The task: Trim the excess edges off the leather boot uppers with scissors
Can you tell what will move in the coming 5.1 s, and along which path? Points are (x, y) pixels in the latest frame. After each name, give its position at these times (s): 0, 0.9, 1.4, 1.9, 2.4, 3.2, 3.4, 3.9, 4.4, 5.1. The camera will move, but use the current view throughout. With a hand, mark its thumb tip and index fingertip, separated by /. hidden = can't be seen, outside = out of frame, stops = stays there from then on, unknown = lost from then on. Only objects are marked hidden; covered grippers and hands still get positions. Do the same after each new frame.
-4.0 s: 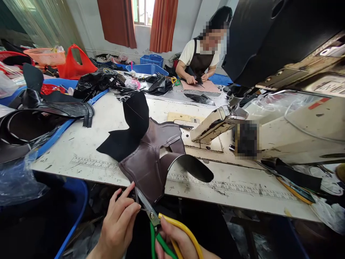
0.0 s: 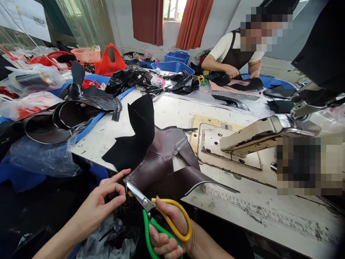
yellow and green handled scissors: (149, 208) (171, 149) (179, 126) (182, 130) (230, 173) outside outside outside (207, 258) (207, 232)
brown leather boot upper with black lining: (159, 157) (157, 157) (153, 157) (142, 153) (168, 152) (179, 160) (179, 160) (176, 157) (176, 159) (173, 158)
left hand: (128, 193)/(124, 200) (113, 210)/(110, 210) (169, 196)/(185, 175) (132, 183)/(150, 188) (195, 190)/(191, 173) (198, 205)/(205, 209) (197, 205)/(205, 210) (203, 214)/(197, 215) (192, 212)/(192, 218) (185, 213)/(186, 219)

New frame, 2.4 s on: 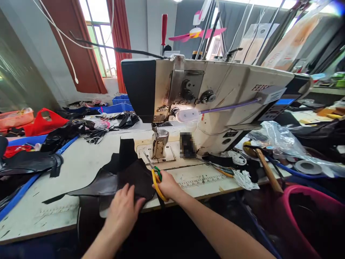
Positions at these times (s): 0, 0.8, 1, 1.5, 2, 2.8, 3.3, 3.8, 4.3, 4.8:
yellow and green handled scissors: (154, 172) (159, 255) (157, 254) (156, 251) (153, 245) (146, 222) (145, 219) (140, 228) (137, 231) (137, 226)
brown leather boot upper with black lining: (118, 180) (126, 181) (127, 182) (124, 181) (124, 182) (123, 182) (123, 181) (120, 186) (119, 195) (120, 195)
left hand: (133, 197)/(130, 186) (135, 206)/(140, 206) (134, 207)/(140, 206) (138, 210)/(136, 214) (131, 214)/(132, 219) (126, 219)/(129, 223) (120, 220)/(122, 227) (117, 209)/(119, 210) (116, 219)/(118, 223) (114, 222)/(116, 228)
right hand: (154, 185)/(156, 179) (165, 239)/outside (164, 240)/outside (158, 246)/outside (158, 233)/outside (150, 213)/(152, 248) (148, 212)/(153, 243) (142, 227)/outside (137, 226)/outside (137, 219)/(145, 254)

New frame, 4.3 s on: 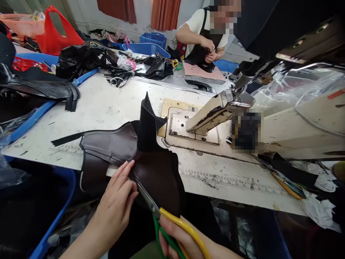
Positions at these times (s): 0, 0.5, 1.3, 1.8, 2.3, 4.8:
yellow and green handled scissors: (158, 214) (160, 209) (149, 200) (147, 202) (143, 205) hidden
left hand: (134, 189)/(136, 195) (132, 191)/(134, 198) (120, 194)/(119, 203) (114, 181)/(119, 173) (116, 177)/(124, 182) (110, 178)/(113, 179)
right hand: (161, 213)/(166, 252) (161, 204)/(166, 244) (151, 193)/(154, 233) unknown

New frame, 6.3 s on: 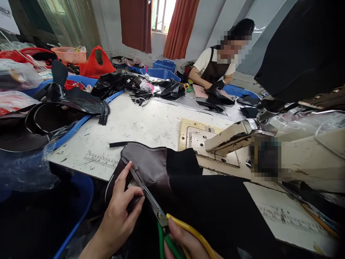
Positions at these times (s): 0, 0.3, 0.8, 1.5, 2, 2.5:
yellow and green handled scissors: (163, 222) (161, 216) (157, 209) (152, 199) (155, 203) (193, 230)
brown leather boot upper with black lining: (167, 183) (166, 182) (168, 184) (171, 182) (175, 184) (214, 217)
left hand: (139, 196)/(142, 196) (139, 196)/(142, 198) (142, 199)/(147, 202) (144, 205)/(145, 212) (129, 169)/(126, 152) (176, 223)/(175, 201)
right hand: (166, 214)/outside (165, 208)/outside (163, 201)/(161, 250) (156, 192)/(152, 229) (164, 198)/(158, 245) (204, 208)/outside

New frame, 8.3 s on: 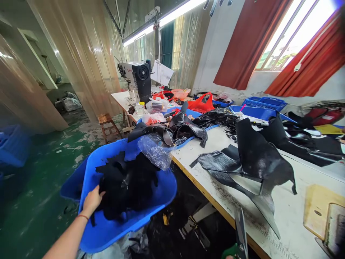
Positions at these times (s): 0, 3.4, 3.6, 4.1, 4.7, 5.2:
brown leather boot upper with black lining: (253, 169) hidden (248, 198) (226, 200) (269, 225) (272, 224)

